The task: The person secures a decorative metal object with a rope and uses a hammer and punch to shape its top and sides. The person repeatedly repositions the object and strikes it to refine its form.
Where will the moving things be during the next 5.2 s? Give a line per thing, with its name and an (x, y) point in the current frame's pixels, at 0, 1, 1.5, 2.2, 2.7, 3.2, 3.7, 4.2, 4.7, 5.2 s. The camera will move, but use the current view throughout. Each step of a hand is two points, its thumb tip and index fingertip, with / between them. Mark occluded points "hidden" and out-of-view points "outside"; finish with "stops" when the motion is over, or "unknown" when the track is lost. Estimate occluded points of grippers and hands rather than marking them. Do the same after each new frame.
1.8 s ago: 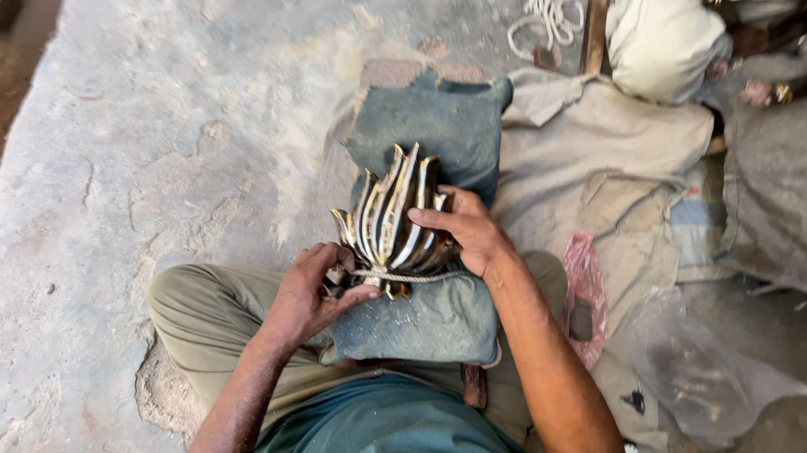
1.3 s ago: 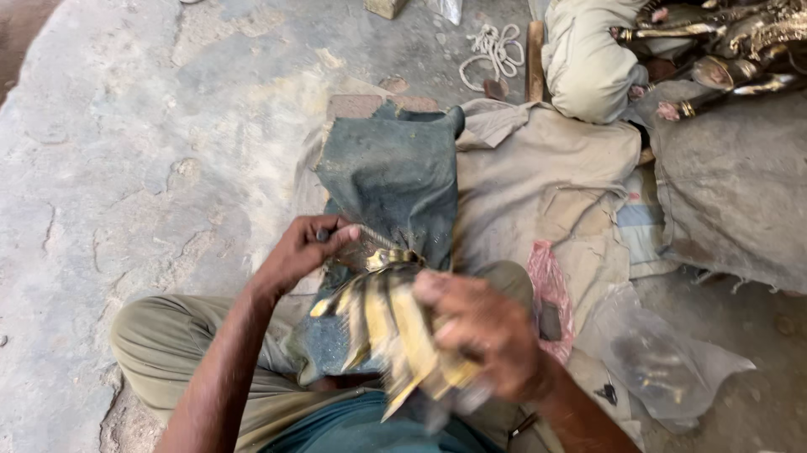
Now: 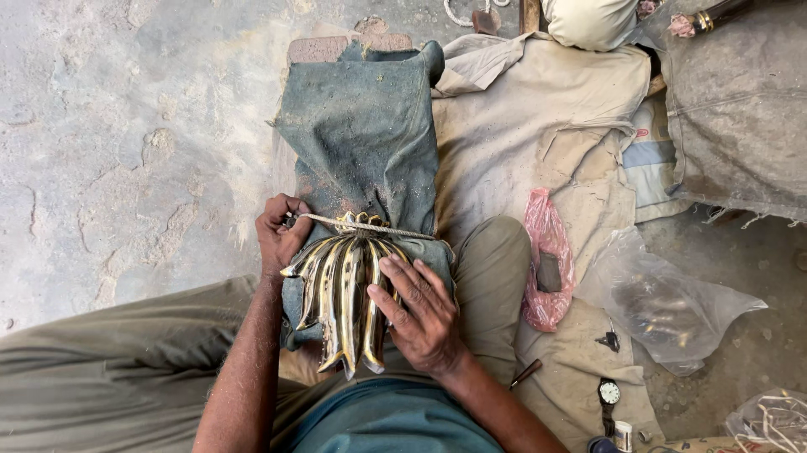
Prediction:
brass lotus-shaped ornament: (349, 287) (343, 282) (340, 279) (337, 291) (340, 241) (344, 231) (345, 224) (352, 228) (340, 249) (382, 228)
white securing rope: (366, 228) (362, 206) (367, 209) (324, 191) (358, 208) (356, 204) (365, 199) (373, 175) stops
dark metal punch: (289, 220) hidden hidden (205, 147) (274, 237) hidden hidden hidden hidden hidden
left hand: (306, 217)/(305, 215) (281, 226)/(285, 216) (284, 230)/(295, 224) (250, 156)/(253, 148) (270, 247)/(289, 245) (299, 215)/(305, 211) (305, 226)/(309, 225) (356, 251)/(330, 203) (337, 241)/(327, 199) (380, 228)/(345, 211)
right hand: (396, 303)/(373, 285) (398, 303)/(365, 280) (397, 301)/(362, 274) (392, 299)/(359, 282) (400, 266)/(353, 238) (388, 274)/(346, 242) (396, 270)/(355, 239) (445, 150)/(436, 120) (400, 243)/(404, 221) (446, 236)/(439, 200)

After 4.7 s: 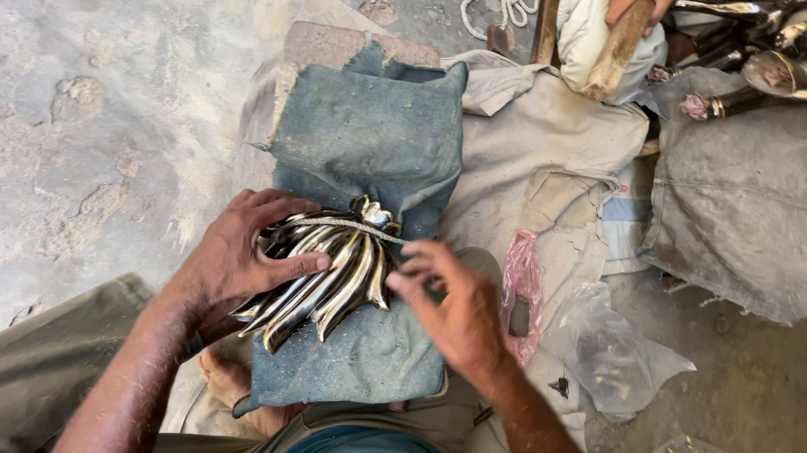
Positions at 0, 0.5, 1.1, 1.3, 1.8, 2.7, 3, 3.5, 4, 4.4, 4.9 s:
brass lotus-shaped ornament: (325, 271) (375, 254) (372, 257) (365, 252) (385, 252) (394, 267) (382, 275) (383, 279) (359, 276) (393, 252) (392, 251)
white securing rope: (343, 223) (343, 223) (343, 223) (343, 223) (343, 223) (343, 223) (343, 223) (415, 223) (386, 222) (398, 192) (401, 200)
blue-green cloth: (359, 226) (359, 226) (359, 226) (359, 226) (359, 226) (367, 206) (381, 221) (379, 241) stops
left hand: (326, 265)/(313, 207) (376, 257)/(338, 231) (408, 236)/(344, 197) (410, 246)/(353, 177) (419, 292)/(406, 196) (443, 297)/(438, 250) (430, 324)/(428, 277) (353, 227)/(371, 208) (360, 221)/(338, 222) (383, 201)/(354, 197) (374, 232)/(335, 227)
right hand: (396, 276)/(402, 252) (440, 269)/(437, 230) (415, 248)/(424, 229) (418, 249)/(423, 231) (479, 156)/(476, 122) (416, 90)/(421, 81) (463, 146)/(453, 130) (441, 224)/(437, 216) (400, 297)/(420, 253) (446, 264)/(456, 232) (449, 255)/(453, 231)

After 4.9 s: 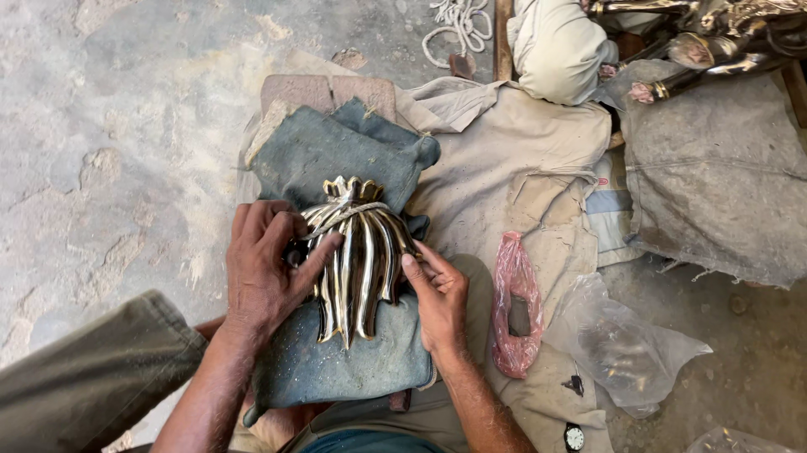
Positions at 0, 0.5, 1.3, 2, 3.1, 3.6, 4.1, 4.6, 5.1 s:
white securing rope: (353, 210) (335, 208) (361, 254) (417, 269) (359, 262) stops
dark metal punch: (295, 255) (248, 254) (259, 221) (318, 155) (318, 157) (324, 168) (319, 166) (337, 171) (329, 171)
wooden hammer stick: (400, 401) (400, 401) (400, 401) hidden (331, 70) (175, 95) (170, 58) (351, 113) (291, 102)
left hand: (331, 240)/(296, 240) (298, 273)/(277, 255) (275, 234)/(278, 218) (330, 181)/(326, 145) (331, 180)/(310, 136) (334, 181)/(315, 155) (332, 183)/(317, 150) (339, 184)/(330, 164) (340, 183)/(320, 164)
right hand: (407, 258)/(412, 237) (401, 259)/(408, 191) (440, 266)/(437, 247) (447, 277)/(472, 255) (455, 131)/(444, 67) (353, 97)/(299, 56) (353, 100)/(351, 46) (451, 124)/(439, 101) (407, 99)/(400, 85)

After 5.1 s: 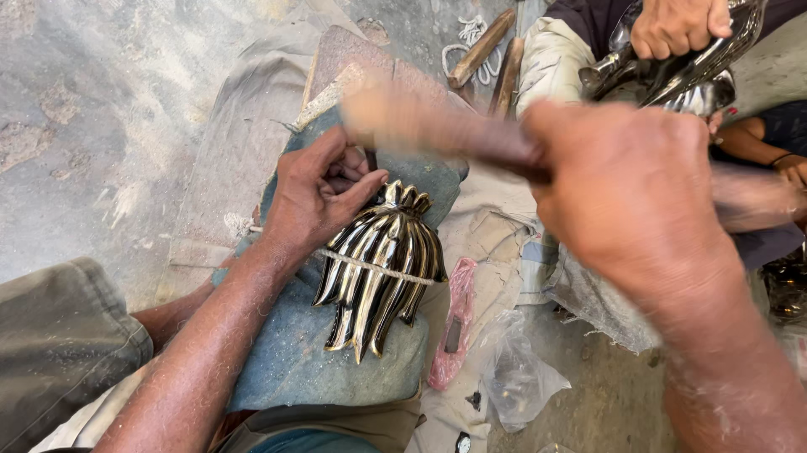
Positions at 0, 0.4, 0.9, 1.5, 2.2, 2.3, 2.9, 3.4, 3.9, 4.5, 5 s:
dark metal punch: (373, 164) (376, 165) (371, 149) (395, 135) (398, 135) (395, 134) (413, 151) (410, 147) (400, 146) (410, 158) (397, 154)
wooden hammer stick: (561, 157) (520, 130) (532, 145) (587, 132) (589, 125) (578, 121) (612, 144) (684, 134) (610, 143) (568, 177) (584, 141)
left hand: (380, 180)/(366, 152) (382, 184)/(376, 156) (384, 170)/(383, 134) (401, 164)/(394, 117) (404, 167)/(401, 120) (405, 165)/(399, 118) (410, 177)/(415, 127) (410, 172)/(413, 133) (405, 174)/(398, 134) (410, 179)/(419, 134) (408, 173)/(404, 134)
right hand: (530, 147)/(536, 134) (534, 161)/(564, 155) (530, 176)/(554, 167) (597, 164)/(597, 93) (587, 163)/(574, 95) (611, 173)/(588, 114) (588, 203)/(593, 172) (598, 175)/(621, 135) (599, 169)/(598, 137) (582, 207)/(589, 157) (597, 181)/(603, 153)

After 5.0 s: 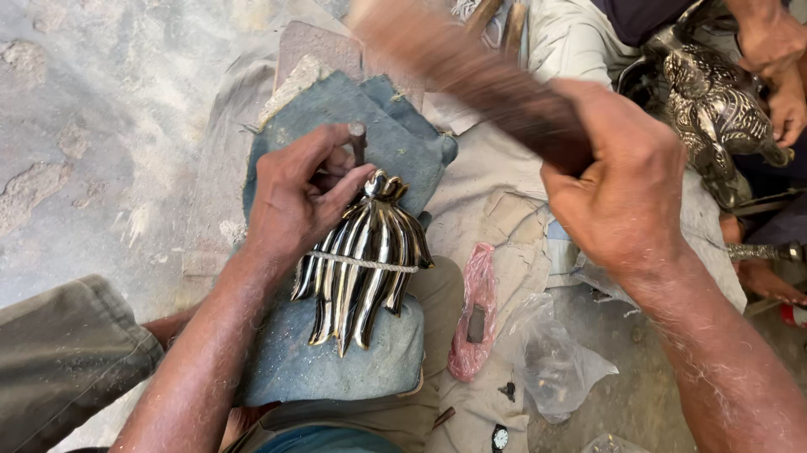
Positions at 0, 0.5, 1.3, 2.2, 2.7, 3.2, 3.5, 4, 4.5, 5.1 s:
dark metal punch: (359, 151) (374, 156) (368, 144) (337, 147) (445, 166) (432, 150) (435, 160) (432, 154) (424, 163) (423, 161)
wooden hammer stick: (523, 107) (566, 127) (543, 139) (523, 144) (556, 199) (504, 217) (499, 211) (505, 203) (498, 212) (517, 212)
left hand: (374, 168)/(363, 130) (378, 177)/(377, 135) (373, 169)/(371, 127) (350, 176)/(349, 134) (435, 183)/(448, 158) (430, 169)/(437, 143) (427, 175)/(436, 152) (428, 175)/(436, 151) (414, 172)/(435, 154) (413, 171)/(427, 153)
right hand: (566, 149)/(566, 118) (565, 185)/(560, 138) (573, 155)/(569, 130) (546, 159)/(533, 113) (515, 248)/(532, 222) (510, 255)/(524, 225) (513, 242)/(526, 212) (511, 241)/(526, 211) (495, 246)/(506, 228) (498, 244)/(518, 220)

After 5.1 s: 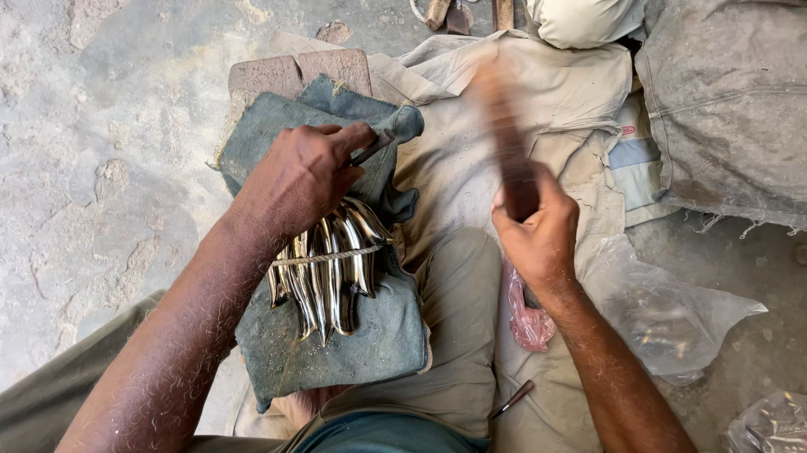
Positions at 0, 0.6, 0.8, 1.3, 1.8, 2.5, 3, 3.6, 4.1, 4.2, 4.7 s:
dark metal punch: (368, 151) (378, 147) (374, 148) (368, 156) (374, 154) (321, 132) (316, 135) (320, 140) (338, 140) (336, 144) (325, 153)
wooden hammer stick: (511, 157) (478, 178) (486, 173) (590, 154) (483, 182) (510, 203) (542, 102) (477, 148) (496, 133) (469, 154) (459, 147)
left hand: (359, 166)/(372, 140) (357, 161)/(376, 134) (357, 166)/(375, 136) (358, 173)/(370, 145) (358, 170)/(376, 138) (326, 153)/(322, 128) (328, 159)/(318, 122) (330, 162)/(320, 127) (340, 172)/(340, 131) (342, 169)/(344, 127) (334, 172)/(327, 137)
right hand: (503, 201)/(513, 167) (499, 212)/(503, 180) (504, 214)/(502, 181) (509, 203)/(536, 164) (505, 222)/(509, 190) (485, 241)/(498, 205) (497, 176)/(531, 77) (502, 174)/(489, 106) (497, 195)/(486, 122) (486, 196)/(482, 112) (484, 184)/(482, 99)

